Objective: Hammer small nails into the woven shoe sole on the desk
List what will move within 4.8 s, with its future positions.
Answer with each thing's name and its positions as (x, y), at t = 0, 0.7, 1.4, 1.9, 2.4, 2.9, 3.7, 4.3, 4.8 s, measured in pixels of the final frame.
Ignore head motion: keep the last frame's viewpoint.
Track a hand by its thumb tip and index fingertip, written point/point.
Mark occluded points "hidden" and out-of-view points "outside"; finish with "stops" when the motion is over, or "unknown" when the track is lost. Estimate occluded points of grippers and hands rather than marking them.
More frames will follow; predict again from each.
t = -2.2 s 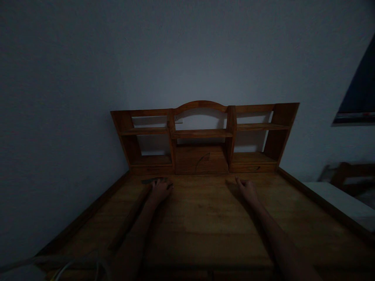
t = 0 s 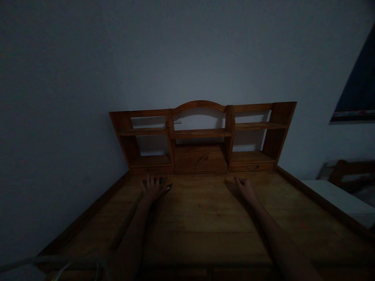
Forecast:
left hand: (169, 186)/(158, 177) (169, 187)/(160, 178) (171, 186)/(163, 177) (171, 186)/(162, 178) (171, 186)/(163, 178) (173, 186)/(164, 178) (171, 185)/(164, 178) (170, 184)/(164, 178) (164, 176)/(161, 180)

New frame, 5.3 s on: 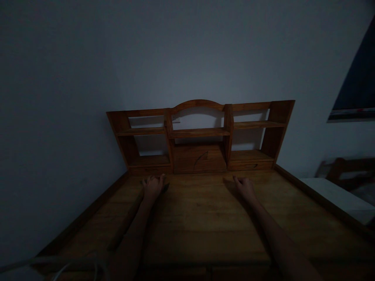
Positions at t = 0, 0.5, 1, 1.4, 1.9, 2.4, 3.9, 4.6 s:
left hand: (164, 177)/(161, 180) (164, 176)/(161, 179) (168, 181)/(163, 182) (170, 186)/(164, 182) (169, 186)/(164, 184) stops

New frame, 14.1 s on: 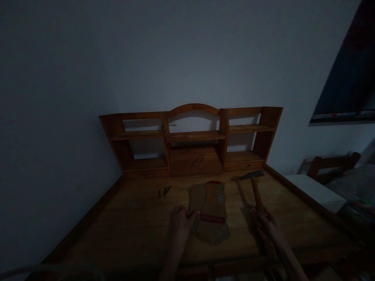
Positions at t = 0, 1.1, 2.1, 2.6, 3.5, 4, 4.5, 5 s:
woven shoe sole: (210, 212) (208, 211) (202, 208) (199, 206) (204, 206) stops
small dark nail: (159, 194) (159, 194) (159, 194) (159, 194) hidden hidden hidden (203, 180)
left hand: (195, 212)/(189, 216) (216, 213)/(211, 206) unknown

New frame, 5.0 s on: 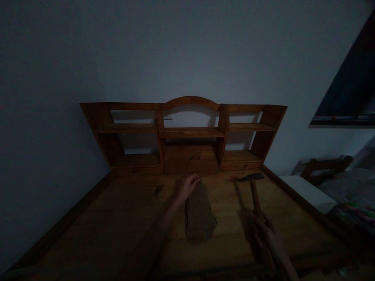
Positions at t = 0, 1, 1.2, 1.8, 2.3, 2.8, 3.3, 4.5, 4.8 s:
wooden-handled hammer: (255, 196) (253, 194) (251, 192) (227, 183) (221, 186) (212, 178) (210, 180) (207, 187) (207, 186)
right hand: (254, 216)/(252, 213) (253, 215)/(250, 214) (248, 215)/(246, 211) (229, 212)/(229, 211) (228, 209)/(227, 206) (222, 200)/(219, 196) (220, 202)/(217, 197) (217, 207)/(214, 203) (216, 207)/(214, 203)

